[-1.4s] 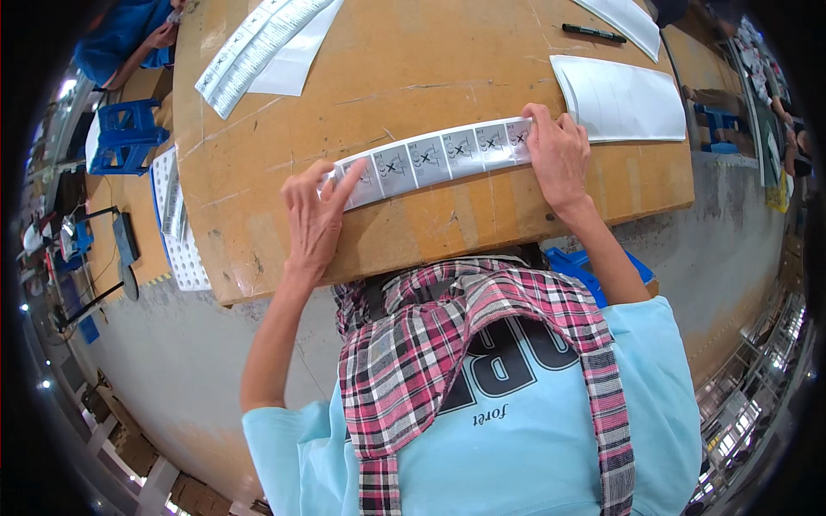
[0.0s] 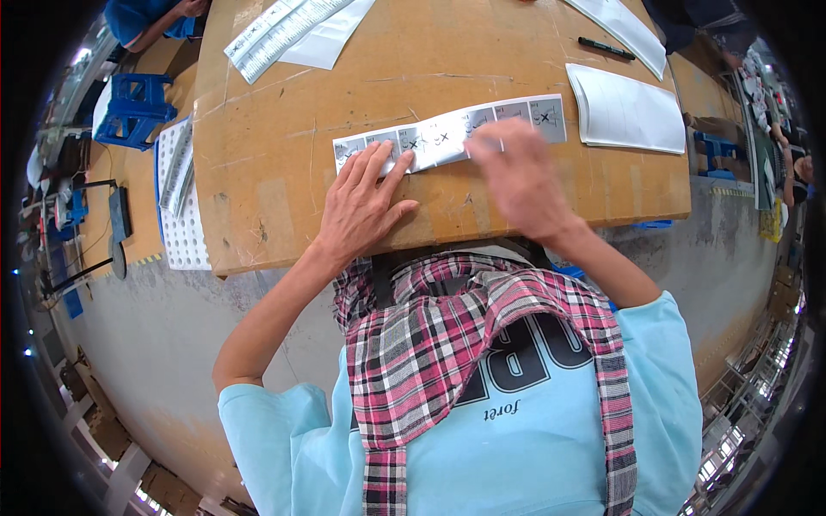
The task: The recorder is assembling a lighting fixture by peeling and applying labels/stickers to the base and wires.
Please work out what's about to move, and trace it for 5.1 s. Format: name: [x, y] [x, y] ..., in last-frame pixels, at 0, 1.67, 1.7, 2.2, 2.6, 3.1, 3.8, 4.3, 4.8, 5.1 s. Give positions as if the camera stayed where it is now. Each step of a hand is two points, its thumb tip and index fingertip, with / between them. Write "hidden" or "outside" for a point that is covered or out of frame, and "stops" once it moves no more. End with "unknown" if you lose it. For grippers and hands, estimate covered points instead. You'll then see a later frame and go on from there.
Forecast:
silver label sheet: [445, 137] [441, 141] [440, 141] [438, 143] [436, 142] [432, 137] [410, 91] [442, 74] [444, 101] [444, 124]
left hand: [412, 205]/[410, 154] [397, 224]/[394, 173] [390, 225]/[386, 174] [358, 231]/[351, 184] [352, 225]/[345, 184] [347, 203]/[343, 173] [395, 133]/[380, 86] [439, 104]/[413, 66] [448, 145]/[441, 117] [436, 200]/[431, 178]
right hand: [491, 165]/[475, 136] [485, 198]/[466, 163] [485, 198]/[466, 163] [516, 189]/[497, 158] [548, 180]/[539, 155] [524, 154]/[536, 142] [493, 49]/[510, 34] [515, 2]/outside [460, 47]/[451, 41] [466, 76]/[460, 61]

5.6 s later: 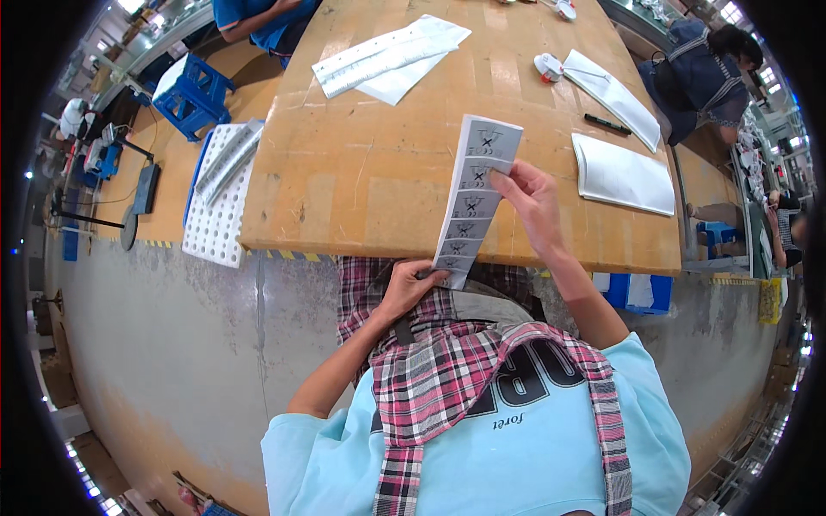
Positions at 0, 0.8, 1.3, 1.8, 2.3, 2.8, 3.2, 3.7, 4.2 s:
silver label sheet: [474, 203] [480, 208] [459, 203] [465, 224] [457, 210] [463, 198] stops
white round downlight with cable: [547, 67] [547, 67] [547, 67] [547, 67] [547, 67] [547, 67] [526, 82] [486, 106] [493, 113]
left hand: [444, 276]/[445, 268] [426, 303]/[427, 293] [434, 288]/[434, 275] [402, 304]/[408, 284] [249, 236]/[250, 230] [304, 131]/[310, 126] [437, 101]/[443, 71] [492, 132]/[492, 103] [502, 134]/[493, 103]
right hand: [494, 176]/[486, 171] [510, 167]/[500, 176] [499, 160]/[492, 171] [517, 173]/[513, 173] [516, 172]/[519, 165] [590, 85]/[590, 101] [547, 69]/[541, 79] [528, 59]/[507, 64] [529, 64]/[517, 63]

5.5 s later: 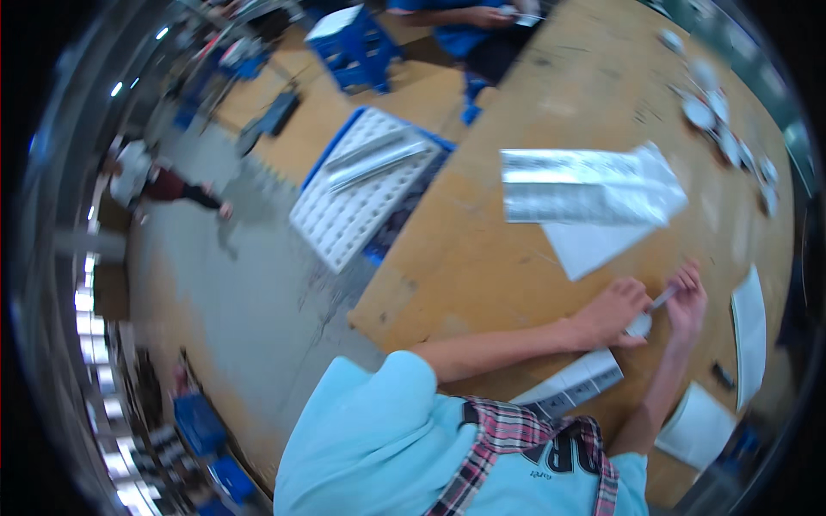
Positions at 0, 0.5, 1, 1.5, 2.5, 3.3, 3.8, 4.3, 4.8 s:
silver label sheet: [570, 387] [570, 387] [570, 387] [570, 387] [573, 370] [586, 411] [601, 418] [617, 410] [607, 408]
left hand: [639, 344]/[644, 310] [648, 343]/[652, 306] [654, 345]/[658, 306] [647, 331]/[652, 293] [604, 336]/[608, 334] [625, 362]/[631, 356] [625, 381]/[638, 369] [576, 412]/[588, 400] [568, 413]/[579, 398]
right hand: [694, 270]/[696, 262] [711, 264]/[714, 268] [707, 259]/[709, 264] [707, 254]/[700, 245] [610, 361]/[620, 348] [640, 383]/[644, 372] [661, 378]/[662, 367] [675, 382]/[678, 371] [656, 387]/[661, 375]

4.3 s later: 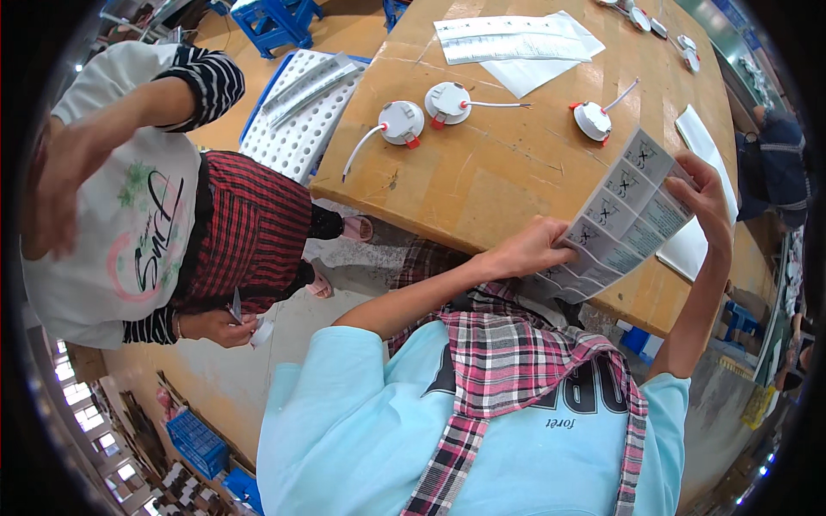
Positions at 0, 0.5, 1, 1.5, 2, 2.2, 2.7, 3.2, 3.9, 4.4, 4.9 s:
silver label sheet: [619, 222] [606, 227] [601, 240] [604, 241] [614, 238] [609, 239] [605, 234] [605, 226] [605, 238] [603, 240] [599, 243]
left hand: [572, 258]/[579, 243] [562, 266]/[568, 246] [570, 219]/[569, 204] [575, 174]/[579, 181] [568, 169]/[569, 180] [570, 173]/[571, 183] [570, 170]/[570, 182] [575, 176]/[572, 183] [580, 193]/[579, 188] stops
right hand: [667, 179]/[664, 173] [649, 189]/[648, 180] [616, 197]/[615, 192] [611, 209]/[608, 206] [607, 187]/[606, 179] [595, 191]/[591, 186] [591, 182]/[586, 174] [600, 172]/[601, 165] [599, 204]/[596, 208] stops

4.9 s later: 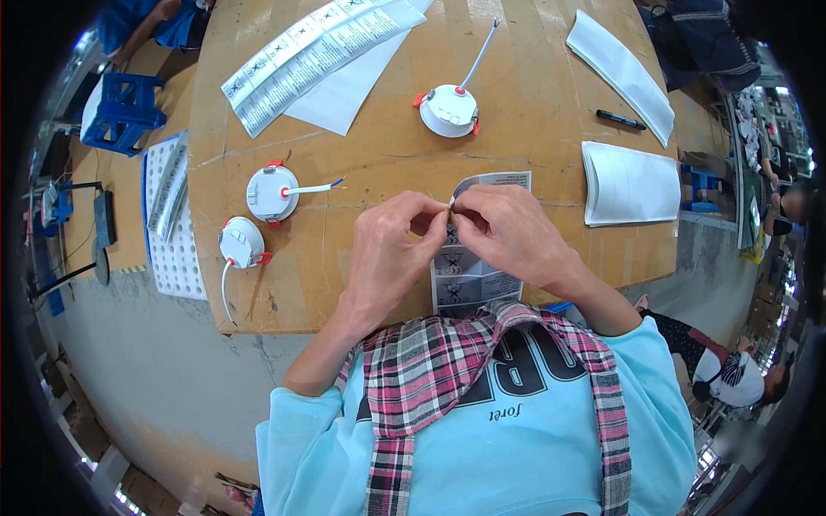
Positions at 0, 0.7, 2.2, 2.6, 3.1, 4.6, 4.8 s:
silver label sheet: [478, 255] [477, 254] [476, 244] [487, 250] [470, 234] stops
silver sticker label: hidden hidden [480, 202] [484, 194] [472, 205] [499, 75] [495, 83]
left hand: [439, 216]/[436, 212] [443, 213]/[440, 211] [423, 188]/[424, 188] [482, 225]/[466, 187] [461, 188]/[454, 160] [497, 123]/[447, 85] [500, 88]/[464, 71]
right hand: [462, 220]/[468, 219] [464, 216]/[469, 217] [493, 205]/[487, 211] [495, 200]/[489, 205] [511, 215]/[513, 155] [512, 75]/[504, 77] [510, 79]/[504, 67]

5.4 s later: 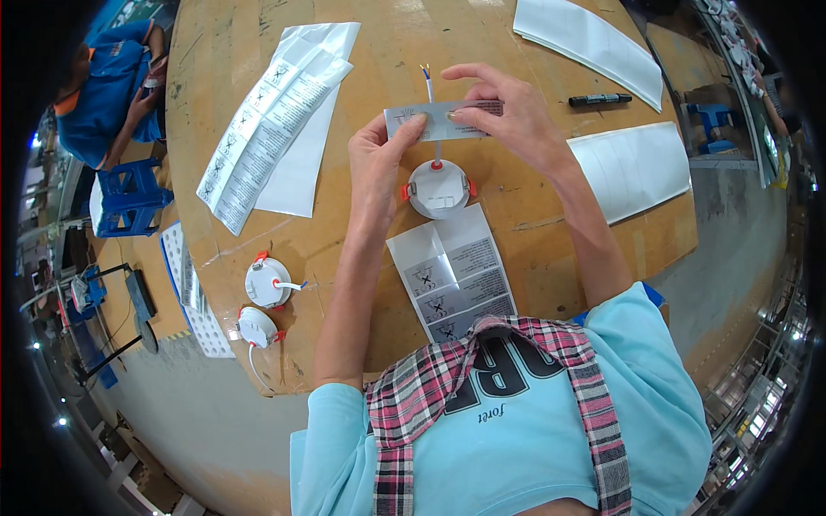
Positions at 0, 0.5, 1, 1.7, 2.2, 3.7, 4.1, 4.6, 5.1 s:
white round downlight with cable: [438, 188] [438, 188] [438, 188] [438, 188] [438, 188] [438, 187] [411, 193] [405, 188] [416, 181]
silver sticker label: [443, 120] [439, 118] [439, 119] [435, 118] [431, 121] [420, 120] [414, 123] [418, 119] [426, 112]
left hand: [419, 120]/[422, 116] [412, 117]/[416, 114] [413, 117]/[417, 114] [410, 119]/[417, 114] [412, 120]/[420, 115] [421, 117]/[428, 118] [374, 103]/[409, 110] [367, 106]/[403, 104] [422, 138]/[418, 101]
right hand: [459, 116]/[450, 82] [455, 113]/[447, 81] [454, 114]/[449, 83] [451, 113]/[447, 80] [453, 113]/[445, 82] [440, 105]/[439, 98] [438, 109]/[438, 105] [446, 109]/[444, 103] [436, 94]/[439, 83]

